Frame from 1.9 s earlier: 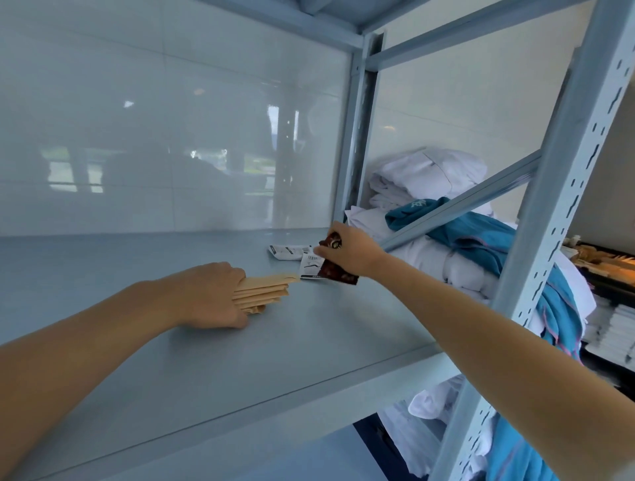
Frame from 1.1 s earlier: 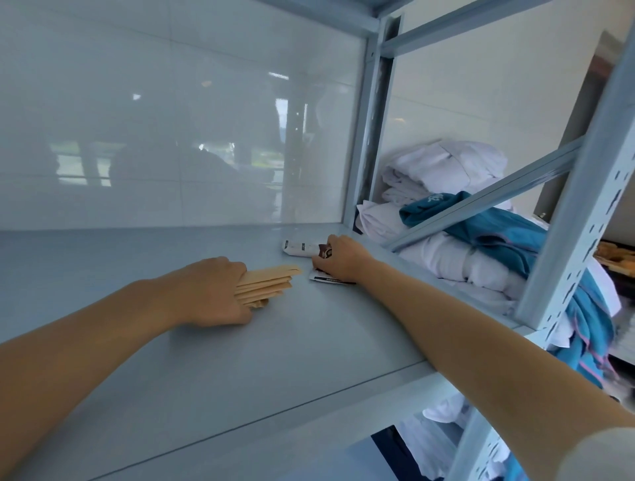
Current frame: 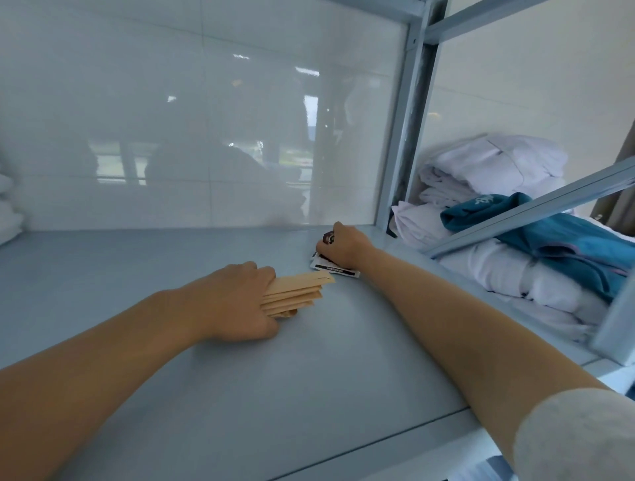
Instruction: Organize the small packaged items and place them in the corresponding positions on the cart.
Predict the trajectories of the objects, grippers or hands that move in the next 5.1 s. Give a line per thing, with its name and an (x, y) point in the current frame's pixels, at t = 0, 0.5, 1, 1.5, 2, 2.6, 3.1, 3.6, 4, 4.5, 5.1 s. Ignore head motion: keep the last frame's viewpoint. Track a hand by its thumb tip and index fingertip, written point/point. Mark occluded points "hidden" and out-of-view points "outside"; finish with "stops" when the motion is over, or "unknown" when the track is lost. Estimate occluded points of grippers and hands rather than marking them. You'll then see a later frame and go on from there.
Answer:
stack of long brown paper packets: (290, 294) (274, 287) (330, 295) (593, 457) outside outside outside outside outside outside outside
dark red sachet: (329, 244) (339, 264) (427, 326) outside hidden hidden outside outside outside outside outside
white printed sachet: (334, 267) (349, 297) (425, 376) outside hidden hidden outside outside outside outside outside
white printed sachet: (319, 260) hidden hidden hidden hidden hidden outside outside outside outside outside
left hand: (279, 320)/(273, 293) (267, 313)/(257, 285) (304, 330)/(302, 289) outside/(522, 407) outside outside outside outside outside outside outside
right hand: (318, 244)/(336, 241) (327, 267)/(347, 269) (409, 309)/(435, 318) outside unknown

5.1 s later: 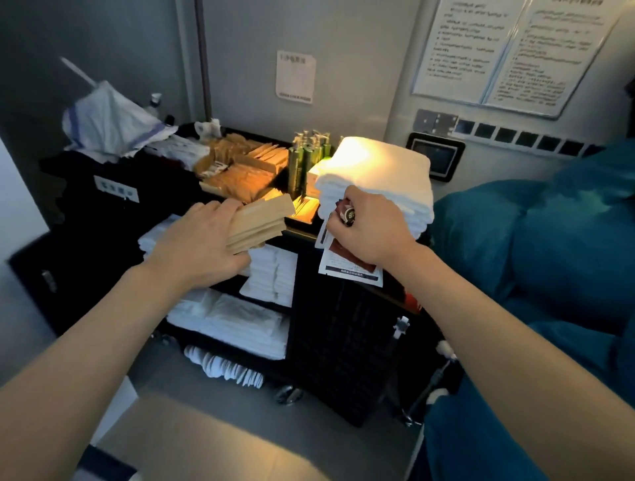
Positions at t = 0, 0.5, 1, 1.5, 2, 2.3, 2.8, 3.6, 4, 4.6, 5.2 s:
stack of long brown paper packets: (257, 222) (219, 202) (207, 189) (188, 174) (179, 168) (195, 173) (198, 197) (191, 198) stops
dark red sachet: (347, 232) (281, 198) (254, 178) (232, 164) (215, 150) (220, 143) (198, 152) (200, 168) (204, 164) (179, 138) (161, 156)
white printed sachet: (347, 266) (281, 222) (257, 195) (234, 178) (212, 163) (214, 154) (192, 159) (188, 160) (189, 157) (184, 149) (182, 149)
white printed sachet: (323, 235) (261, 200) (239, 179) (220, 163) (201, 147) (206, 139) (188, 146) (185, 156) (187, 153) (185, 151) hidden
left hand: (251, 256)/(242, 208) (212, 217)/(203, 191) (207, 200)/(197, 177) (197, 179)/(185, 165) (176, 169)/(172, 158) (178, 169)/(179, 159) (181, 176)/(181, 179) (185, 165)/(190, 166) (189, 164)/(194, 160) (169, 138)/(170, 138) (155, 158)/(158, 154)
right hand: (331, 212)/(351, 216) (266, 185)/(280, 188) (241, 167)/(250, 169) (222, 151)/(232, 156) (207, 139)/(215, 144) (214, 133)/(221, 138) (193, 149)/(202, 146) (195, 173)/(196, 161) (204, 165)/(205, 161) (182, 139)/(181, 138) (167, 155)/(165, 155)

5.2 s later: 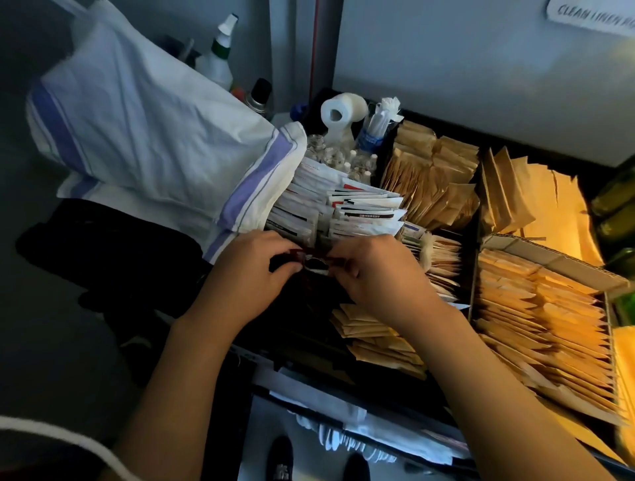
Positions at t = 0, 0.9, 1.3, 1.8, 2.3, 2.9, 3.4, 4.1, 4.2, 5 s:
dark red sachet: hidden hidden (456, 329) (457, 313) (357, 252) (319, 267) (339, 266) hidden hidden hidden
white printed sachet: (425, 297) (412, 294) hidden hidden hidden hidden hidden (448, 307) (449, 308) (412, 296)
left hand: (298, 265)/(302, 252) (367, 276)/(377, 267) (433, 315)/(449, 310) (433, 292)/(441, 285) (333, 243)/(336, 232) (299, 263)/(312, 259) (313, 265)/(325, 260) (430, 305)/(444, 301) (431, 305)/(445, 301) (371, 252)/(371, 228)
right hand: (336, 268)/(327, 264) (420, 301)/(415, 278) (468, 339)/(462, 317) (462, 317)/(460, 306) (367, 260)/(365, 252) (333, 276)/(326, 268) (361, 280)/(349, 269) (457, 343)/(451, 320) (453, 339)/(447, 321) (399, 263)/(394, 256)

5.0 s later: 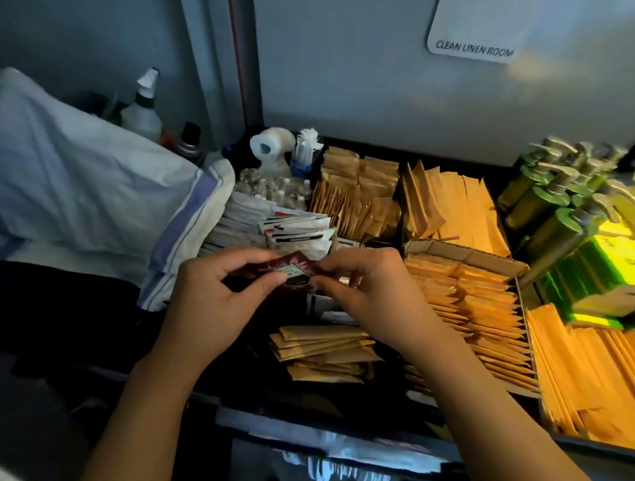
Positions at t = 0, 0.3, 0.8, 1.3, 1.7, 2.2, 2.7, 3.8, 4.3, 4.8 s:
dark red sachet: (289, 271) (247, 273) (254, 286) (247, 299) (258, 296) hidden hidden hidden hidden hidden
white printed sachet: (332, 309) hidden hidden hidden hidden (350, 307) (364, 303) (291, 247) (300, 245) (303, 251)
left hand: (283, 275)/(280, 252) (229, 281)/(228, 251) (233, 290)/(231, 283) (231, 302)/(238, 294) (238, 297)/(246, 289) (323, 309)/(334, 291) (349, 304)/(358, 296) (268, 239)/(273, 228) (287, 250)/(299, 235) (277, 259)/(285, 250)
right hand: (317, 280)/(312, 275) (276, 278)/(262, 273) (275, 284)/(266, 282) (268, 307)/(254, 305) (279, 312)/(266, 304) (374, 326)/(369, 301) (381, 303)/(376, 288) (308, 247)/(303, 236) (314, 249)/(309, 244) (326, 261)/(320, 255)

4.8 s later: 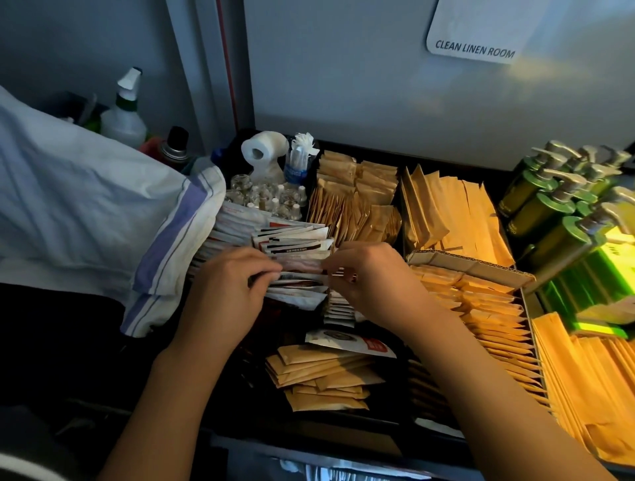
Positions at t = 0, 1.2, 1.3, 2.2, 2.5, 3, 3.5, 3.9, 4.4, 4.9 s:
stack of long brown paper packets: (319, 371) (319, 371) (319, 371) (319, 371) (319, 371) (319, 371) (316, 363) (310, 347) (310, 348) (304, 357)
white printed sachet: (350, 343) (309, 269) (307, 251) (290, 267) (290, 270) (299, 293) hidden hidden hidden hidden
left hand: (273, 276)/(282, 267) (290, 256)/(294, 239) (285, 237)/(294, 224) (270, 270)/(281, 262) (268, 273)/(280, 263) (279, 306)/(290, 293) (302, 386)/(312, 341) (291, 356)/(309, 334) (299, 340)/(315, 322) (305, 373)/(309, 337)
right hand: (326, 277)/(319, 272) (353, 277)/(349, 268) (344, 262)/(336, 250) (311, 269)/(298, 263) (315, 269)/(301, 268) (333, 302)/(320, 290) (337, 365)/(317, 343) (329, 356)/(319, 348) (333, 356)/(322, 331) (327, 361)/(314, 344)

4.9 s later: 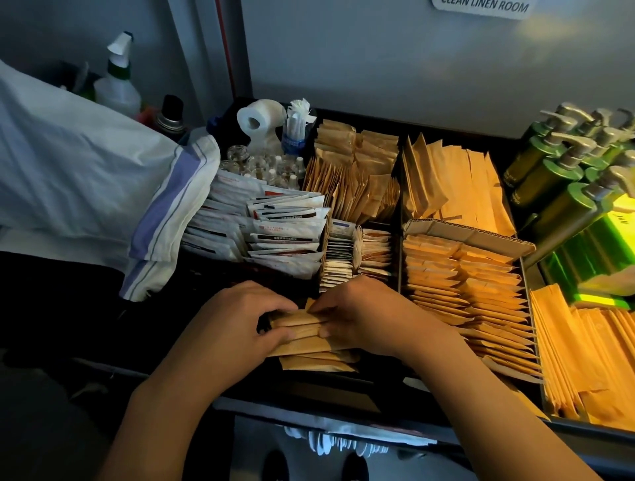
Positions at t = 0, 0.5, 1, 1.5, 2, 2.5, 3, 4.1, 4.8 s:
stack of long brown paper packets: (301, 325) (321, 289) (497, 294) (629, 339) (580, 330) (552, 337) (561, 331) (572, 345) (572, 345)
long brown paper packet: hidden (314, 325) hidden hidden hidden hidden hidden (306, 328) (457, 290)
left hand: (297, 336)/(301, 302) (294, 292)/(309, 271) (464, 283)/(492, 264) (605, 311)/outside (587, 333)/(610, 323) (585, 332)/(605, 323) (558, 315)/(582, 303) (299, 323)/(309, 304) (413, 287)/(436, 275)
right hand: (320, 326)/(308, 310) (339, 304)/(320, 283) (520, 324)/(514, 292) (627, 358)/(627, 344) (564, 342)/(577, 328) (566, 340)/(565, 339) (571, 329)/(578, 308) (331, 333)/(324, 327) (458, 302)/(448, 286)

